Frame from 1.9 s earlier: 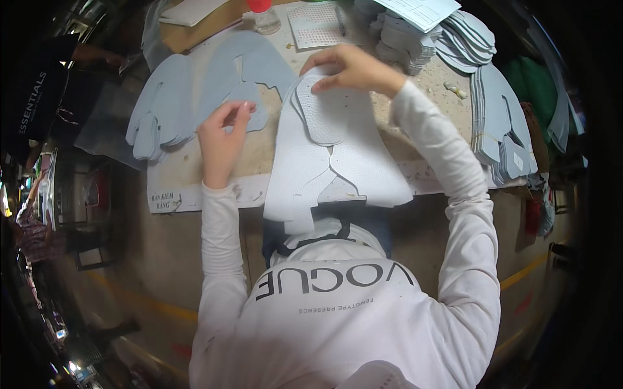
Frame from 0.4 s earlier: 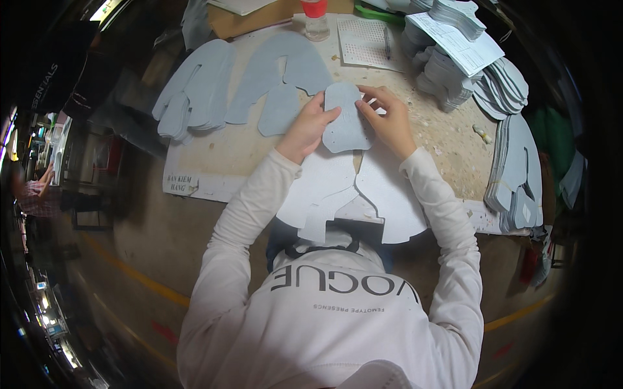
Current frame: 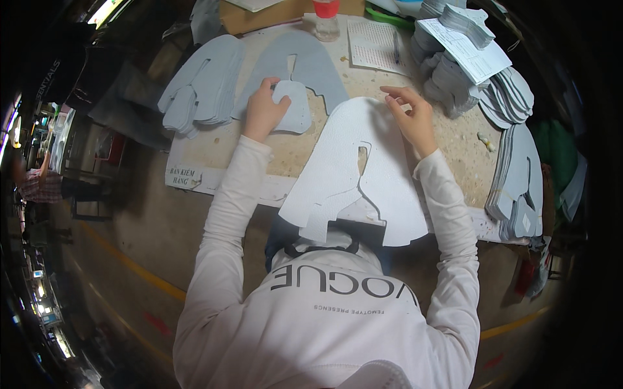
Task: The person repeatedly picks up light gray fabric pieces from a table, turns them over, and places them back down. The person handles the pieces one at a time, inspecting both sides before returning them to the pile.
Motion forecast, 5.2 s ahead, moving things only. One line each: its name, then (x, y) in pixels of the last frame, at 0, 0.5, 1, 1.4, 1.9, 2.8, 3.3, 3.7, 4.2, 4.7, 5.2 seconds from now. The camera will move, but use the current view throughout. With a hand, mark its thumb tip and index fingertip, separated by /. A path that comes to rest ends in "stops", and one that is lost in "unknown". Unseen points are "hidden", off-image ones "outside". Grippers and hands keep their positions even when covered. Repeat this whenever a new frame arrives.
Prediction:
U-shaped white and gray shoe upper: (362, 136) (373, 139) (492, 122) (367, 144) (371, 148) (375, 150) (367, 142) (362, 147) (370, 164) (371, 166) (369, 142)
U-shaped white and gray shoe upper: hidden (331, 124) (347, 133) (318, 137) (309, 186) stops
left hand: (291, 99)/(276, 80) (315, 128)/(299, 95) (309, 147)/(299, 128) (317, 105)/(310, 96) (364, 96)/(374, 112) (353, 94)/(371, 118) (371, 93)/(362, 104) (365, 88)/(353, 100) (363, 86)/(354, 99) (362, 86)/(350, 97) (375, 107)/(377, 97)
right hand: (387, 100)/(383, 90) (402, 123)/(407, 111) (532, 129)/(534, 103) (391, 113)/(387, 107) (395, 101)/(375, 106) (407, 103)/(375, 123) (359, 110)/(365, 106) (362, 132)/(358, 128) (377, 208)/(371, 200) (389, 267)/(386, 275) (412, 107)/(405, 97)

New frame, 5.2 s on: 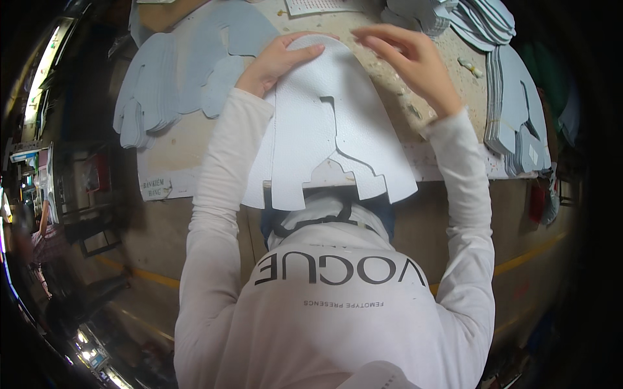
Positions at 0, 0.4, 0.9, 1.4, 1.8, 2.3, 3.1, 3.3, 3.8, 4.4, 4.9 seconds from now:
U-shaped white and gray shoe upper: (329, 93) (329, 89) (325, 101) (321, 105) (324, 102) (329, 93) (400, 177) (397, 171) (387, 152) stops
U-shaped white and gray shoe upper: (263, 156) (263, 156) (263, 156) (263, 156) (263, 156) (266, 116) (321, 96) (327, 96) (315, 102) (312, 100) (310, 100)
left hand: (327, 53)/(328, 42) (330, 70)/(326, 65) (318, 139)/(316, 139) (307, 197)/(315, 194) (283, 222)/(293, 222) (285, 61)/(273, 60) (296, 25)/(319, 27) (312, 49)/(321, 57) (282, 49)/(311, 65) (283, 48)/(298, 74) (305, 44)/(300, 57)
right hand: (368, 41)/(358, 32) (318, 36)/(322, 45) (318, 36)/(329, 43) (322, 34)/(335, 53) (317, 37)/(325, 39) (368, 75)/(365, 64) (368, 11)/(343, 24) (336, 45)/(326, 47) (340, 43)/(316, 66) (348, 39)/(325, 71) (299, 64)/(302, 55)

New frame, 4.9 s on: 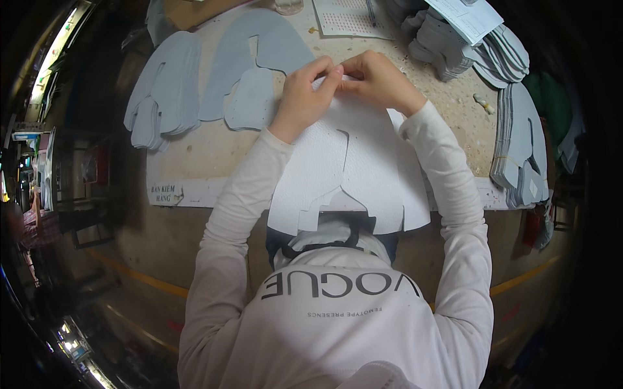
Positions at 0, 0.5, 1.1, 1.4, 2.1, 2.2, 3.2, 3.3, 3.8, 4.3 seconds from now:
U-shaped white and gray shoe upper: (341, 126) (327, 131) (331, 133) (334, 137) (344, 119) (344, 119) (351, 124) (350, 124) (346, 135) (346, 137)
left hand: (340, 69)/(333, 80) (313, 57)/(306, 71) (305, 52)/(297, 66) (304, 49)/(300, 63) (335, 61)/(329, 71) (339, 65)/(333, 72) (351, 106)/(346, 98) (347, 118)/(341, 109) (323, 202)/(327, 196) (305, 242)/(314, 234)
right hand: (331, 87)/(333, 78) (327, 115)/(338, 99) (364, 197)/(373, 201) (382, 233)/(398, 236) (393, 379)/(365, 378) (388, 367)/(368, 360) (343, 68)/(346, 73) (341, 66)/(346, 70) (339, 67)/(349, 69) (352, 72)/(355, 82)

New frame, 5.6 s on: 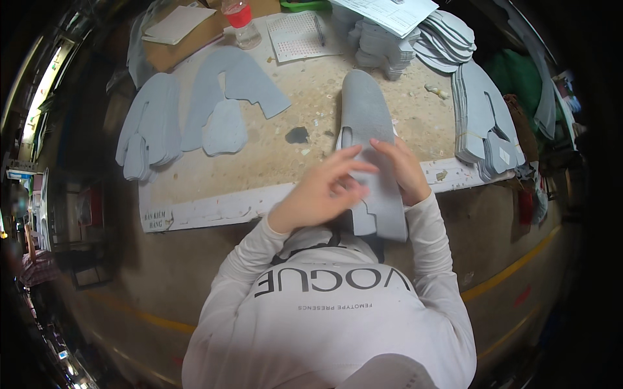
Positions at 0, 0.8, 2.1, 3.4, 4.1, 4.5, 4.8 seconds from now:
U-shaped white and gray shoe upper: (370, 131) (355, 106) (310, 115) (218, 65) (227, 69) stops
left hand: (354, 183)/(359, 148) (297, 166)/(284, 156) (280, 178)/(277, 156) (202, 122)/(191, 107) (228, 156)/(226, 137) (252, 147)/(254, 137) (241, 145)/(244, 141)
right hand: (375, 136)/(361, 128) (401, 140)/(402, 116) (364, 150)/(356, 124) (263, 88)/(260, 64) (418, 41)/(407, 38) (473, 41)/(472, 42) (472, 31)/(475, 36)

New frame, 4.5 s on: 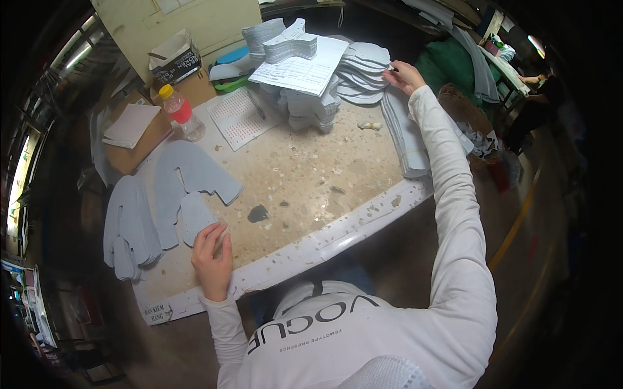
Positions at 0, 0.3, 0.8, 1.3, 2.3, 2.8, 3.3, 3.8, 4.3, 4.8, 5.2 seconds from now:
U-shaped white and gray shoe upper: hidden hidden hidden hidden (365, 20) (352, 194) (290, 232) (292, 237) stops
small white and gray shoe tongue: hidden hidden hidden hidden hidden (335, 119) (256, 192) (251, 193) (255, 162) (257, 205) (208, 208)
small white and gray shoe tongue: hidden hidden hidden hidden hidden hidden (270, 222) (272, 224) (231, 194) (254, 206) (205, 209)
left hand: (223, 237)/(222, 228) (214, 236)/(215, 233) (217, 239)/(219, 237) (219, 238)/(221, 237) (222, 240)/(224, 239) (224, 223)/(237, 207) (249, 275)/(246, 274) (261, 238)/(267, 222) (207, 186)/(215, 175) (243, 196)/(244, 191) (196, 201)/(189, 193)
right hand: (390, 62)/(389, 63) (387, 52)/(392, 55) (369, 48)/(379, 44) (380, 76)/(388, 53) outside (365, 91)/(338, 78) (267, 154)/(259, 151) (270, 196)/(253, 190) (272, 156)/(262, 147) (268, 191)/(261, 183) (275, 181)/(265, 172)

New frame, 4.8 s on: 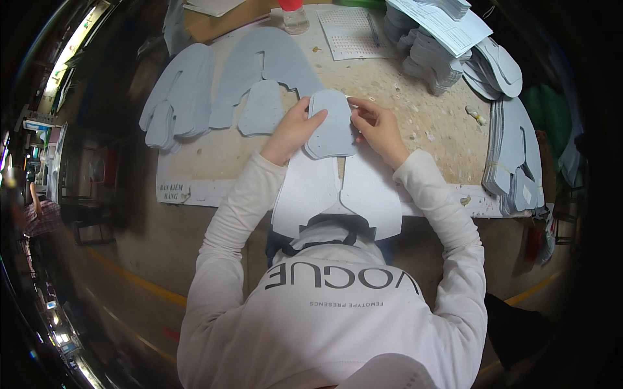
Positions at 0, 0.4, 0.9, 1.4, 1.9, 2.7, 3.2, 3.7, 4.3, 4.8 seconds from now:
U-shaped white and gray shoe upper: (326, 173) (326, 173) (341, 146) (450, 99) (385, 136) (364, 147) (361, 152) (360, 152) (363, 140) (359, 134)
U-shaped white and gray shoe upper: hidden hidden hidden (342, 140) (301, 179) stops
small white and gray shoe tongue: (331, 124) (277, 104) hidden hidden hidden hidden hidden hidden hidden hidden
small white and gray shoe tongue: (331, 124) (276, 103) (265, 106) stops
left hand: (324, 108)/(326, 104) (270, 91)/(265, 81) (286, 131)/(282, 132) (308, 148)/(299, 138) (275, 131)/(273, 127) (356, 95)/(362, 109) (342, 86)/(360, 109) (341, 87)/(359, 109) (366, 90)/(356, 102) (357, 80)/(344, 88)
right hand: (353, 116)/(348, 104) (366, 109)/(360, 96) (359, 129)/(369, 117) (505, 93)/(509, 72) (431, 102)/(427, 81) (373, 100)/(367, 104) (385, 97)/(361, 115) (386, 96)/(363, 120) (357, 109)/(365, 101) (349, 104)/(349, 107)

